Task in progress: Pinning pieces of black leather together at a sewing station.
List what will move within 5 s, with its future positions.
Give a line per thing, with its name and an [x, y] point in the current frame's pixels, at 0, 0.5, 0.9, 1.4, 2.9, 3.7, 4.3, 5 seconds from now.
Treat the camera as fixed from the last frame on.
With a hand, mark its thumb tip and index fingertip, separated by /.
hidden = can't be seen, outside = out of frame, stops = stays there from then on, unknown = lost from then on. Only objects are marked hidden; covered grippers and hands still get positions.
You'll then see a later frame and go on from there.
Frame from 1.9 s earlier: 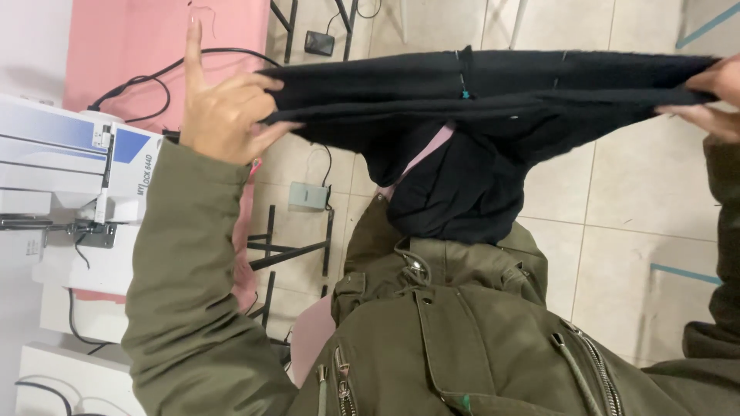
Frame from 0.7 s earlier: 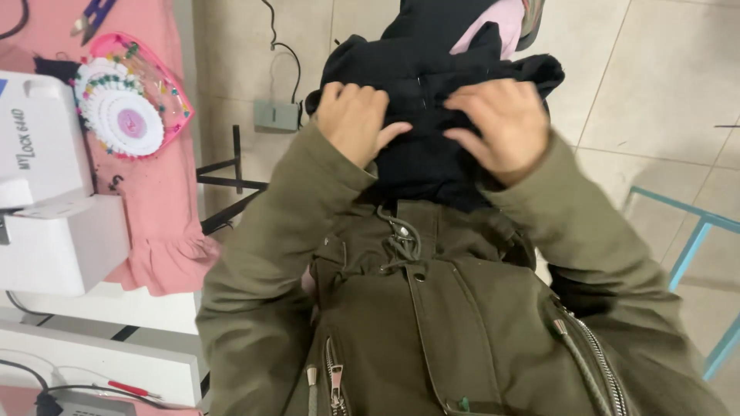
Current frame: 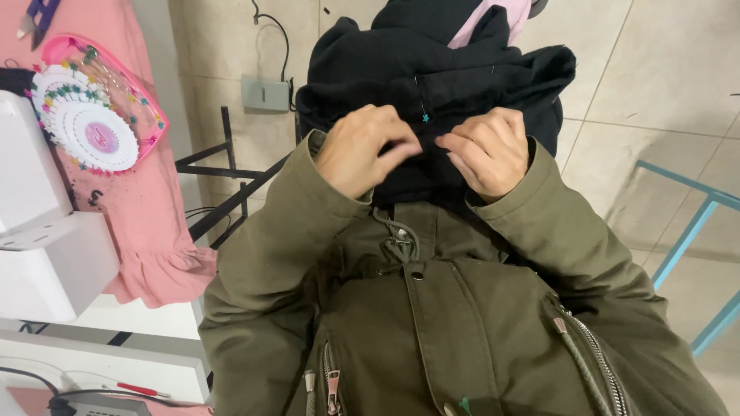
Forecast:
black fabric garment: [430, 98] [430, 94] [432, 93] [432, 91] [461, 95] [450, 93] [446, 93] [451, 101]
green-headed pin: [462, 406] [462, 406] [462, 406] [462, 406] [435, 150] [432, 158] [435, 163] hidden
left hand: [415, 150]/[412, 143] [420, 126]/[413, 118] [423, 136]/[427, 125] [424, 133]/[427, 119] [444, 141]/[447, 128] [440, 139]/[434, 130] [442, 146]/[433, 142] [459, 191]/[455, 160]
right hand: [449, 149]/[448, 141] [439, 152]/[443, 141] [441, 142]/[452, 129] [442, 141]/[456, 128] [449, 168]/[448, 168] [447, 168]/[447, 165] [447, 167]/[450, 168] [497, 157]/[459, 80]

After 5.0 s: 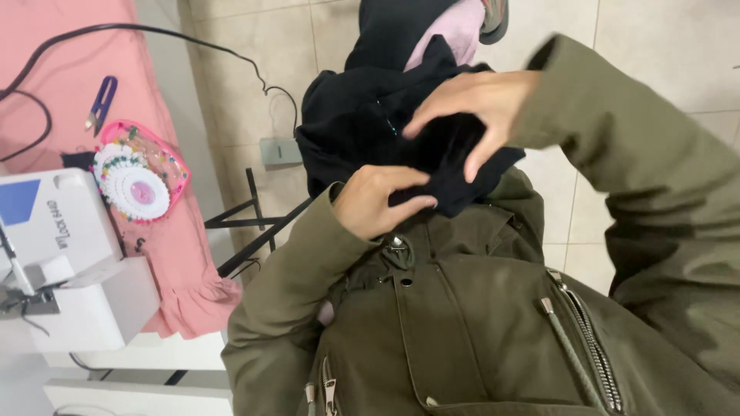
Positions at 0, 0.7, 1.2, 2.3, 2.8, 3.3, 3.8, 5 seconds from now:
black fabric garment: [405, 127] outside outside [379, 120] [406, 119] [411, 120] [418, 115] [386, 123]
pink star-headed pin: hidden hidden hidden [355, 99] [399, 84] [406, 70] [420, 82] [400, 61]

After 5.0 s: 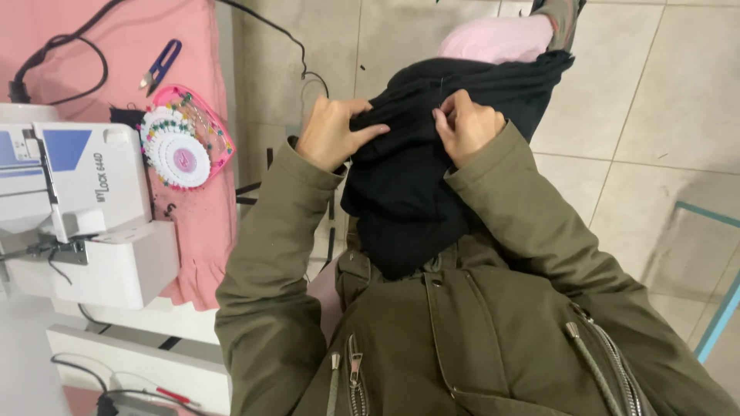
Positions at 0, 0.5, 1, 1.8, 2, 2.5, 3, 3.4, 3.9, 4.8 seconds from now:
black fabric garment: [422, 162] [428, 161] [438, 156] [433, 167] [435, 170] [434, 171] [433, 169] [434, 167] [431, 166] [443, 168]
pink star-headed pin: [442, 102] [467, 210] [515, 415] [495, 389] stops
left hand: [385, 128]/[370, 111] [380, 134]/[367, 120] [382, 143]/[371, 125] [384, 150]/[377, 134] [386, 152]/[381, 135] [382, 156]/[380, 139] [371, 158]/[358, 135] [375, 156]/[373, 136] [376, 129]/[377, 108] [448, 124]/[443, 114]
right hand: [435, 111]/[448, 111] [477, 173]/[482, 169] [496, 387]/[501, 377] [465, 126]/[464, 105] [465, 124]/[463, 109] [479, 136]/[481, 119] [488, 124]/[497, 110] [481, 117]/[491, 96] [480, 127]/[483, 113] [536, 356]/[536, 336]

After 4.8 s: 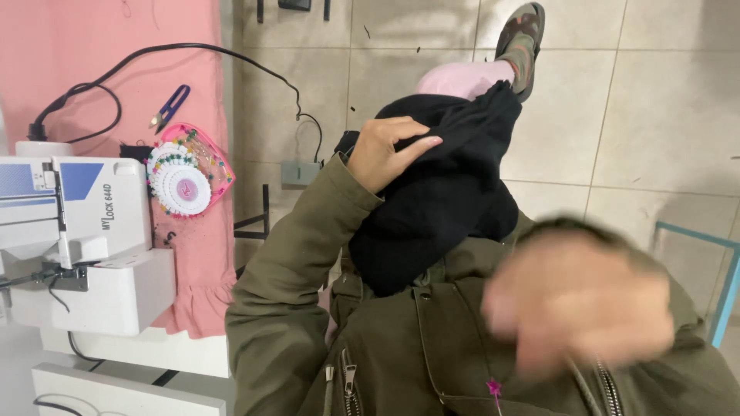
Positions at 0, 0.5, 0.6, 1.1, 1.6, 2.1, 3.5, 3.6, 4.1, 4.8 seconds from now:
black fabric garment: [434, 185] [430, 188] [429, 186] [438, 180] [422, 186] [419, 175] [423, 178] [422, 177] [424, 171] [407, 178]
pink star-headed pin: [495, 389] [440, 187] [432, 173] [443, 171] [440, 152] [439, 144] hidden hidden hidden [447, 171]
left hand: [435, 145]/[430, 137] [433, 142]/[426, 136] [435, 143]/[425, 134] [442, 159]/[440, 146] [439, 146]/[432, 132] [423, 134]/[430, 123] [403, 185]/[403, 147] [391, 187]/[387, 157] [409, 187]/[396, 161] [413, 169]/[407, 159]
right hand: [521, 338]/[519, 319] [449, 205]/[445, 206] [442, 189]/[437, 189] [443, 177]/[442, 178] [445, 161]/[443, 159] [442, 155]/[442, 154] [447, 181]/[458, 159] [454, 172]/[467, 153] [452, 171]/[450, 153] [428, 154]/[429, 145]

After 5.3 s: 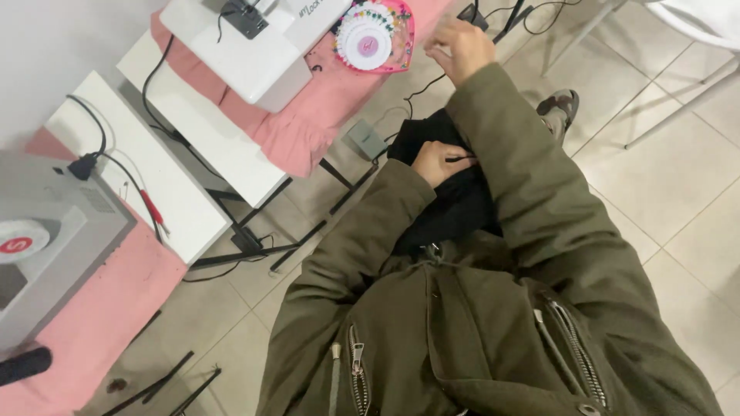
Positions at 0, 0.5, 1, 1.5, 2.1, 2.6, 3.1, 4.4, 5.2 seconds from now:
black fabric garment: [451, 191] [457, 180] [459, 178] [461, 171] [472, 173] [481, 173] [480, 176] [487, 171] [514, 97]
pink star-headed pin: [494, 194] [489, 170] [491, 174] [497, 178] [504, 183] [509, 186] [513, 189] hidden hidden
thin silver sewing pin: hidden hidden [413, 28] [468, 184] [476, 208] [484, 204] [485, 207] hidden hidden
left hand: [473, 164]/[469, 158] [464, 163]/[457, 157] [463, 166]/[459, 163] [466, 173]/[461, 168] [484, 179]/[476, 173] [495, 182]/[490, 175] [484, 177]/[487, 176] [481, 195]/[474, 164] outside
right hand: [429, 53]/[431, 46] [412, 47]/[408, 40] [424, 32]/[417, 24] [481, 189]/[482, 186] [481, 215]/[485, 220] [490, 208]/[488, 207] [491, 212]/[488, 209] [505, 190]/[500, 174] [624, 125]/[616, 93]

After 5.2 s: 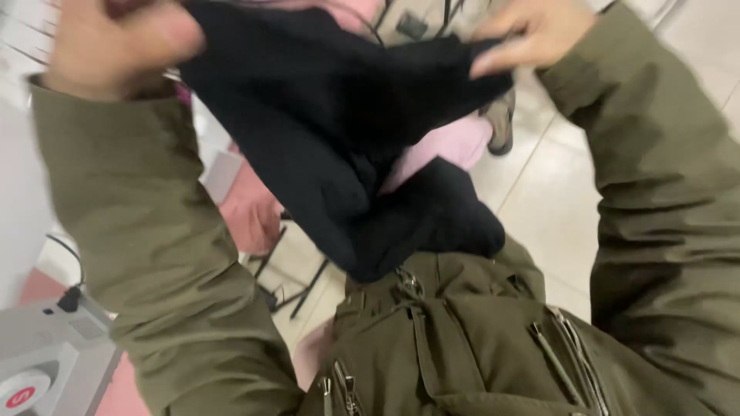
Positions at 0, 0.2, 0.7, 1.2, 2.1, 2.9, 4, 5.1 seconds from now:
black fabric garment: [358, 133] [371, 140] [393, 152] [402, 168] [400, 166] [400, 165] [401, 163] [388, 170]

